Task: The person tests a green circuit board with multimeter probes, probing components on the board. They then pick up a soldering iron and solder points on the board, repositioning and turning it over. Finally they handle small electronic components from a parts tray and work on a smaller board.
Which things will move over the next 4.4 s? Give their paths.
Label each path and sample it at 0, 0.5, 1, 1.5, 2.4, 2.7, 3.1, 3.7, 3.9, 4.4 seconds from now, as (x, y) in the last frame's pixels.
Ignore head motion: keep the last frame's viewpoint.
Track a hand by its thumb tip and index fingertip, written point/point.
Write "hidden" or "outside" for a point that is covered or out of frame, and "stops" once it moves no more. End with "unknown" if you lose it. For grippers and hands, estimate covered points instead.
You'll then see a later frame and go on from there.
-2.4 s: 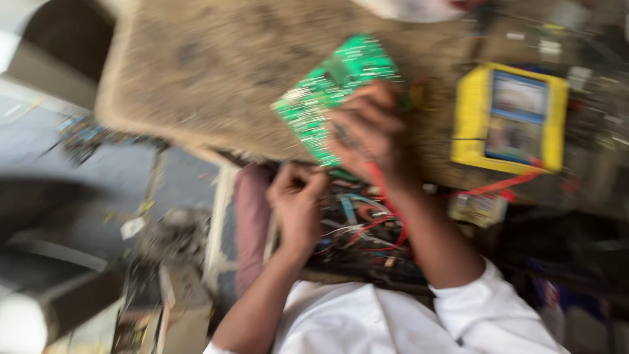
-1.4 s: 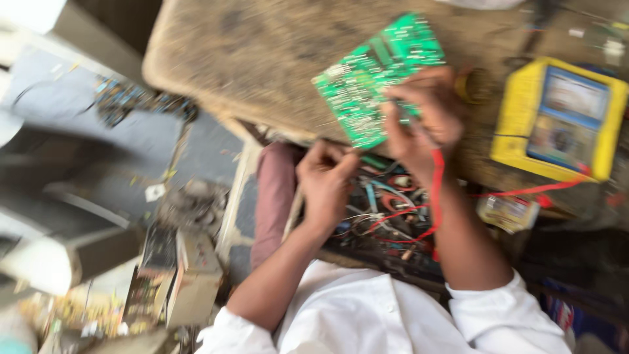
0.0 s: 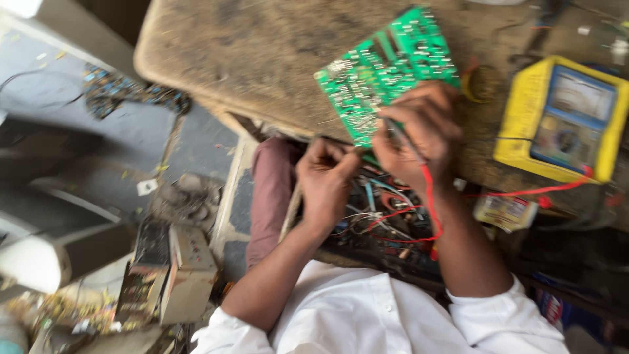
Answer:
test probe with red lead: (405, 142) (397, 145) (395, 146) (403, 148) (394, 144) (390, 143) (404, 145) (393, 135) stops
test probe with black lead: (346, 149) (338, 151) (336, 153) (339, 153) (335, 152) (333, 152) (339, 150) stops
right hand: (382, 119)/(384, 110) (379, 124)/(384, 113) (377, 125)/(384, 115) (381, 120)/(383, 111) (375, 120)/(378, 109) (373, 121)/(378, 108) (381, 120)/(381, 108) (368, 115)/(370, 106) stops

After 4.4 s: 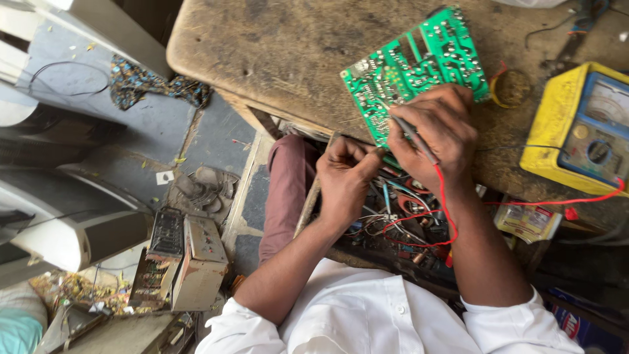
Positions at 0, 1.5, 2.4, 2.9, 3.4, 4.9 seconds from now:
test probe with red lead: (417, 142) (406, 148) (418, 142) (414, 143) (406, 150) (418, 134)
right hand: (392, 117)/(394, 108) (384, 126)/(390, 113) (392, 118)/(394, 111) (389, 120)/(389, 111) (383, 130)/(388, 115) (393, 115)/(392, 101)

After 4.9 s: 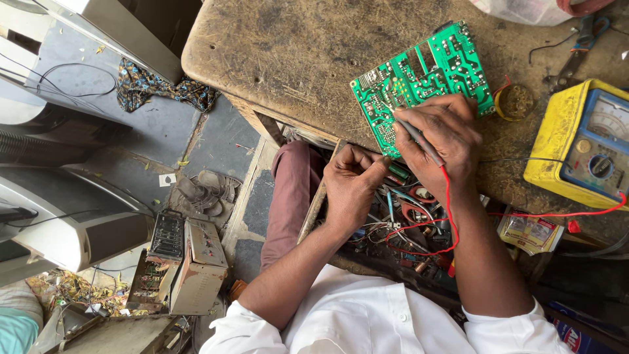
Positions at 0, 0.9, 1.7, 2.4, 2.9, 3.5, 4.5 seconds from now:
test probe with red lead: (423, 144) (411, 152) (457, 153) (456, 164) (462, 166) (455, 166) (443, 170)
test probe with black lead: (374, 157) (361, 161) (374, 157) (375, 157) (376, 157) (374, 156) (364, 159)
left hand: (385, 161)/(371, 172) (369, 166)/(360, 173) (384, 160)/(368, 171) (384, 159)/(368, 170) (385, 160)/(368, 170) (384, 160)/(367, 172) (373, 162)/(362, 173)
right hand: (398, 124)/(398, 111) (392, 133)/(395, 114) (428, 131)/(433, 125) (428, 141)/(434, 136) (433, 142)/(438, 139) (425, 142)/(432, 138) (422, 147)/(426, 139)

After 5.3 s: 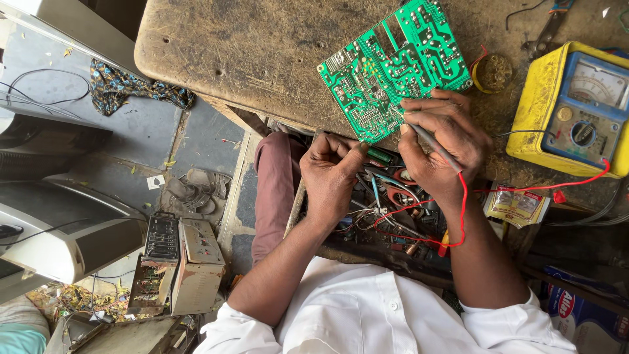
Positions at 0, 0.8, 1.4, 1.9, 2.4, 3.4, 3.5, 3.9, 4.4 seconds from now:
test probe with red lead: (434, 147) (432, 149) (436, 146) (433, 147) (438, 151) (450, 146) (448, 146) stops
right hand: (405, 123)/(410, 117) (403, 124)/(407, 118) (408, 122)/(412, 116) (407, 122)/(410, 116) (411, 124)/(413, 120) (420, 120)/(426, 115) (419, 120)/(422, 115) stops

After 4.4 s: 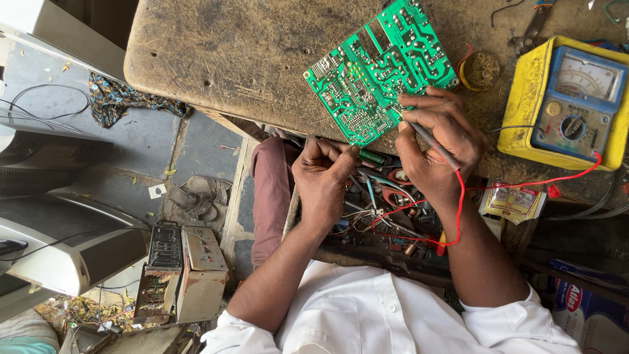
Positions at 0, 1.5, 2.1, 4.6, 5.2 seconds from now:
green circuit board: (380, 75) (380, 75) (380, 75) (365, 90) (382, 53)
test probe with red lead: (434, 145) (450, 143) (326, 200) hidden (337, 206)
test probe with black lead: (342, 148) (351, 166) hidden hidden hidden
left hand: (353, 149)/(341, 163) (362, 163)/(347, 178) (341, 213)/(338, 196) (306, 55)/(294, 59) (366, 13)/outside
right hand: (406, 120)/(408, 115) (429, 119)/(437, 101) (439, 212)/(446, 204) (339, 214)/(338, 201) (497, 182)/(534, 169)

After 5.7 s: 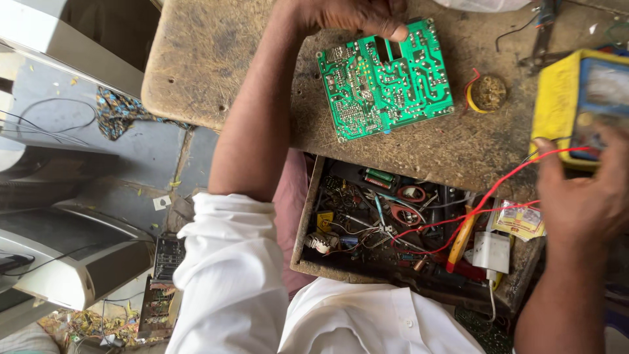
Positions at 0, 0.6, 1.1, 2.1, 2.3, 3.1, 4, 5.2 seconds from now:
green circuit board: (385, 81) (380, 92) (379, 101) (389, 97) (390, 98) (391, 99) (392, 99) (413, 93)
test probe with red lead: (421, 187) (552, 124) (538, 116) (539, 113) (544, 119) (420, 175) (419, 174) (342, 228)
yellow analog multimeter: (586, 108) (496, 78) stops
left hand: (403, 36)/(396, 33) (380, 62)/(390, 48) (381, 69)/(392, 52) (386, 68)/(402, 50) (386, 73)/(401, 50) (385, 81)/(383, 57) (385, 79)/(384, 63) (424, 54)/(436, 47)
right hand: (546, 160)/(599, 151) (534, 118)/(547, 110) (508, 114)/(529, 110) (521, 112)/(537, 104) (524, 112)/(534, 104) (406, 152)/(408, 158) (402, 158)/(415, 159) (448, 143)/(487, 108)

